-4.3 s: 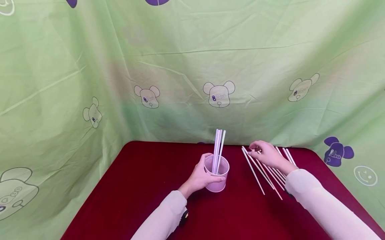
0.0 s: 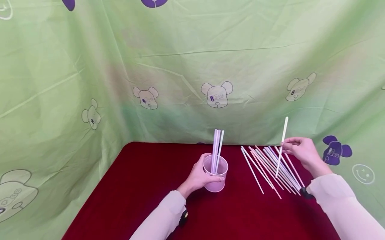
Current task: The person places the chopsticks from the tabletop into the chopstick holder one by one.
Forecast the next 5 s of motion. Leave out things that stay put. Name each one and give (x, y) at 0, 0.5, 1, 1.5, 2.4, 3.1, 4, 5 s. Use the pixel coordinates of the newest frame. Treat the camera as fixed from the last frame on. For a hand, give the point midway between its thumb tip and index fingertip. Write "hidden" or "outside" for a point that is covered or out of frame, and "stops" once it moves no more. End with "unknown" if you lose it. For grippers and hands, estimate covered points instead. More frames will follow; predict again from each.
pale green chopstick: (282, 147) (264, 139) (243, 135) (228, 145) (220, 152) stops
right hand: (286, 144) (269, 137) (248, 133) (232, 143) (224, 154) (223, 157) (260, 146) (292, 157)

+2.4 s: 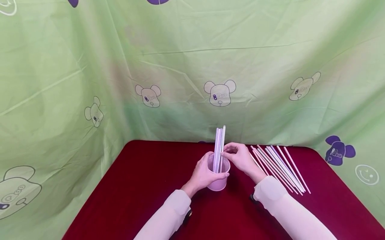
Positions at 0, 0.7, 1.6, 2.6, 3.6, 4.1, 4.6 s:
right hand: (226, 153) (225, 156) (263, 146) (295, 157) unknown

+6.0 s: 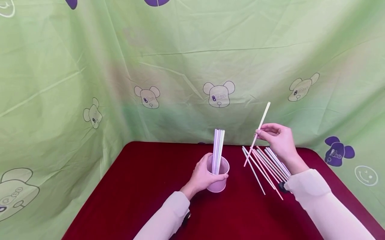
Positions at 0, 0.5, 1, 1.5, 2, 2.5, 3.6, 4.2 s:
pale peach chopstick: (257, 134) (241, 134) (229, 148) (224, 152) (222, 154) stops
right hand: (262, 131) (247, 132) (233, 145) (228, 152) (225, 155) (226, 157) (264, 150) (284, 155)

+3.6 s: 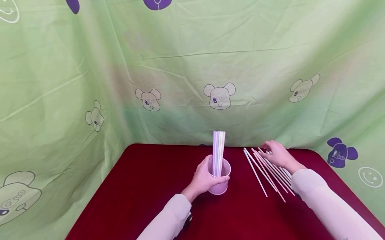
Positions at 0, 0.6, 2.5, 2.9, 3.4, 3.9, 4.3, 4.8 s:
pale yellow chopstick: hidden (291, 169) (300, 168) (294, 161) (279, 142) (260, 133) (242, 135) (231, 145)
right hand: (266, 151) (286, 156) (307, 167) (300, 157) (285, 140) (265, 132) (247, 135) (235, 146)

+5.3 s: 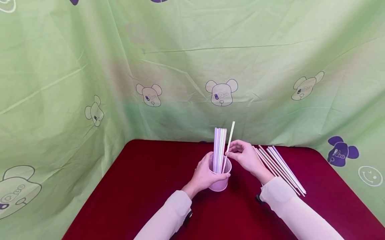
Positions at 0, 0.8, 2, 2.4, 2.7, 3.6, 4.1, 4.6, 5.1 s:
lavender chopstick: (288, 168) (288, 168) (288, 168) (288, 168) (288, 168) (293, 168) (296, 164) (279, 140) (254, 131)
right hand: (231, 152) (229, 157) (276, 149) (287, 156) (293, 161) (297, 164) (299, 158) (285, 136) (258, 129)

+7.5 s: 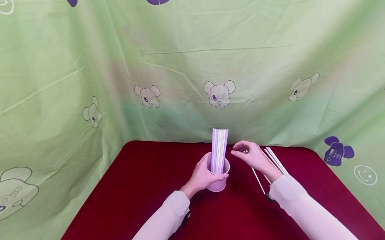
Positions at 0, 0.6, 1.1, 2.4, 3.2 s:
white chopstick: (279, 162) (279, 162) (279, 162) (290, 170) hidden
right hand: (237, 151) (263, 145) (278, 152) (293, 166) unknown

